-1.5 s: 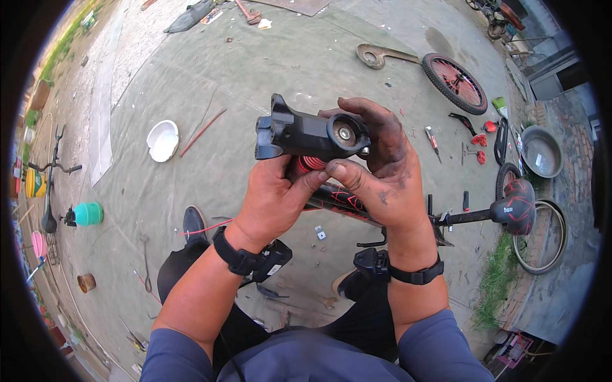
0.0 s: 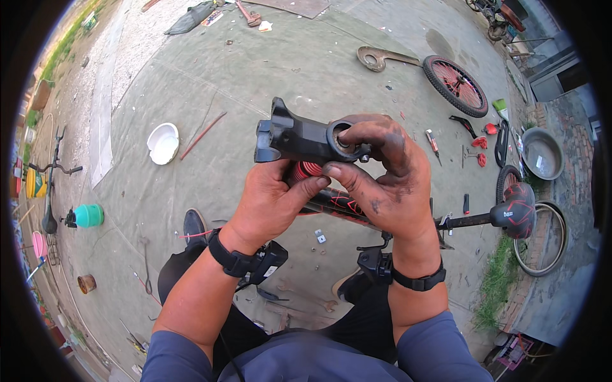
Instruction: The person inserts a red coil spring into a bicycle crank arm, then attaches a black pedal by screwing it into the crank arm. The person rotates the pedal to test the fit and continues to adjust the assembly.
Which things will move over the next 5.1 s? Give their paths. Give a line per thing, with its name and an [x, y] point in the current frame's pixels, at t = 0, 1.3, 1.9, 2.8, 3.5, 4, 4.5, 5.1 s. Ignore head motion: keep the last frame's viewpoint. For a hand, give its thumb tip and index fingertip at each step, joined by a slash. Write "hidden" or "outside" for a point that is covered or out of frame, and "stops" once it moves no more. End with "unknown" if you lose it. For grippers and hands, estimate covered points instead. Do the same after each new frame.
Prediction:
right hand: [327, 172]/[343, 137] [323, 173]/[336, 112] [326, 168]/[342, 106] [324, 166]/[340, 107] [315, 180]/[327, 121] [341, 164]/[348, 122] [336, 173]/[347, 138] [326, 171]/[350, 136]

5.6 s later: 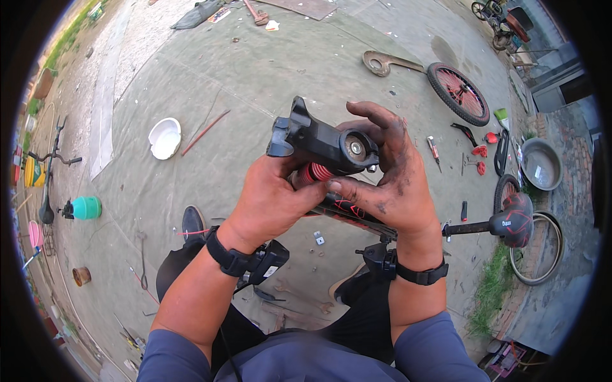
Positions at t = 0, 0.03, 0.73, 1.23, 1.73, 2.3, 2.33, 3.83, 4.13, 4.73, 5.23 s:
black bicycle stem: [321, 141] [321, 141] [333, 129] [344, 121] [347, 118] [377, 96] [377, 95] [359, 107] [364, 104] [372, 102] [355, 115]
fork steerer tube with red ribbed spacers: [317, 172] [316, 172] [326, 166] stops
right hand: [326, 183]/[352, 110] [327, 183]/[351, 111] [340, 173]/[364, 108] [346, 167]/[376, 107] [348, 164]/[383, 107] [377, 151]/[388, 102] [381, 153]/[384, 103] [365, 166]/[384, 108] [372, 166]/[392, 110] [357, 157]/[383, 109] [366, 168]/[382, 108]

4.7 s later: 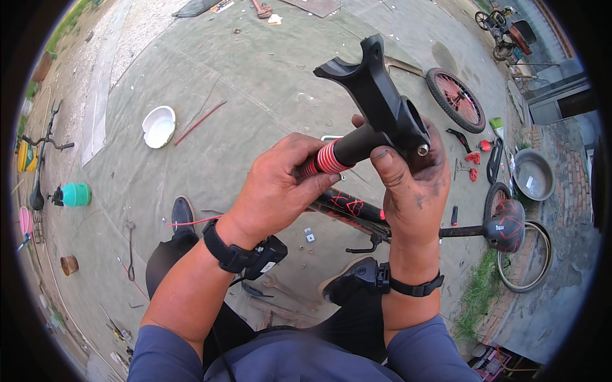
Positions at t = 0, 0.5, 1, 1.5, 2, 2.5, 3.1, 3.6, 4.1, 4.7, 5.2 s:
black bicycle stem: [381, 99] [363, 111] [334, 128] [333, 129] [330, 129] [335, 128] hidden hidden hidden [382, 115] [389, 124]
fork steerer tube with red ribbed spacers: [328, 159] [330, 159] [326, 161] [325, 163] [322, 164] [327, 160] [327, 145] hidden hidden [355, 150] [361, 159]
left hand: [332, 179]/[331, 151] [331, 180]/[333, 151] [330, 179]/[326, 155] [328, 178]/[328, 152] [331, 180]/[326, 159] [332, 176]/[327, 150] [331, 167]/[327, 138] [336, 161]/[329, 142] [345, 146]/[338, 134] [345, 171]/[342, 145] [344, 180]/[347, 147]
right hand: [364, 153]/[389, 108] [372, 165]/[389, 106] [337, 177]/[358, 124] [359, 162]/[369, 112] [361, 154]/[359, 113] [372, 149]/[362, 106] [416, 124]/[377, 86] [450, 172]/[411, 117] [295, 286]/[295, 275] [251, 311]/[247, 304] [245, 313]/[241, 304]

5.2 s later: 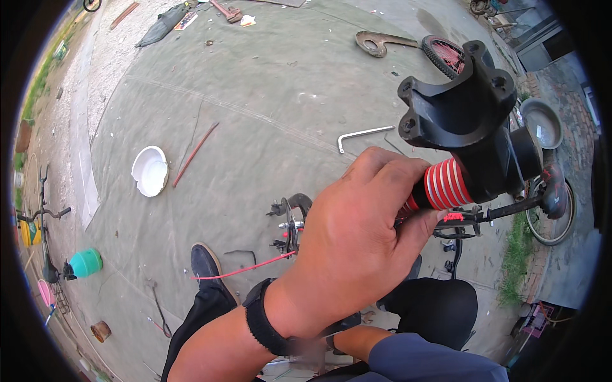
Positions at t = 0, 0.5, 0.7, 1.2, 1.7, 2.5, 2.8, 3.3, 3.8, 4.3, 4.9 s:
black bicycle stem: [473, 129] [403, 145] [381, 172] [376, 219] [395, 210] [395, 207] [398, 206] [399, 211] stops
fork steerer tube with red ribbed spacers: [444, 184] [400, 200] [381, 219] [372, 255] [385, 247] [382, 243] [386, 243] [386, 246] stops
black folding hex key multi-tool: hidden hidden hidden [470, 340] hidden [545, 345] [535, 328] [563, 302] hidden hidden hidden
left hand: [423, 215]/[424, 171] [408, 221]/[397, 190] [392, 241]/[384, 210] [382, 268]/[381, 243] [390, 266]/[384, 237] [391, 263]/[380, 232] [391, 264]/[381, 233] [392, 267]/[384, 238] stops
right hand: [295, 339]/[289, 331] [296, 317]/[290, 315] [322, 320]/[312, 319] [476, 360]/[474, 345] unknown

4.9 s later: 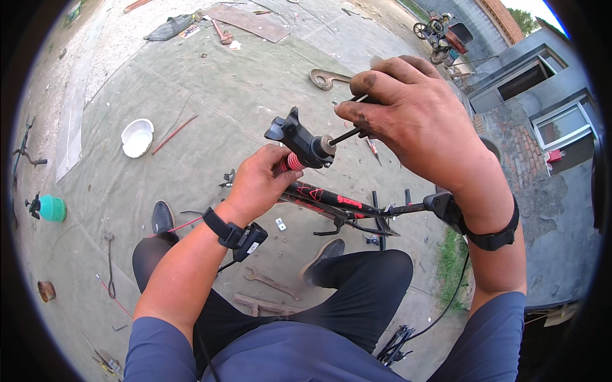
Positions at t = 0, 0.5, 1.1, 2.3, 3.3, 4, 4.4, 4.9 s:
black folding hex key multi-tool: [371, 118] [377, 130] [386, 136] [367, 161] [366, 106] [359, 158] [330, 99] [380, 161]
right hand: [371, 124]/[353, 111] [371, 143]/[380, 125] [397, 152]/[376, 116] [394, 203]/[360, 168] [356, 73]/[354, 77] [393, 215]/[364, 156] [370, 119]/[314, 59] [419, 176]/[396, 127]

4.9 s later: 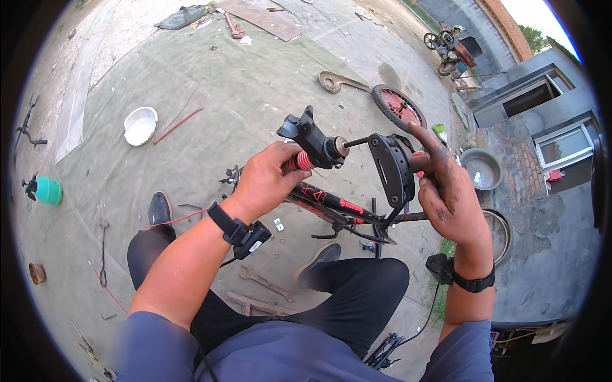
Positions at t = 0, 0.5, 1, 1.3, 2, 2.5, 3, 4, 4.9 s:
black folding hex key multi-tool: [393, 170] [367, 112] [370, 165] [378, 115] [348, 109] [395, 169] [360, 99] [372, 103] [369, 97]
right hand: [429, 189]/[412, 138] [393, 129]/[351, 65] [429, 187]/[401, 135] [407, 139]/[373, 73] [414, 156]/[363, 92] [427, 158]/[399, 105] [401, 134]/[353, 72] [314, 142]/[329, 137] [320, 135]/[333, 134]

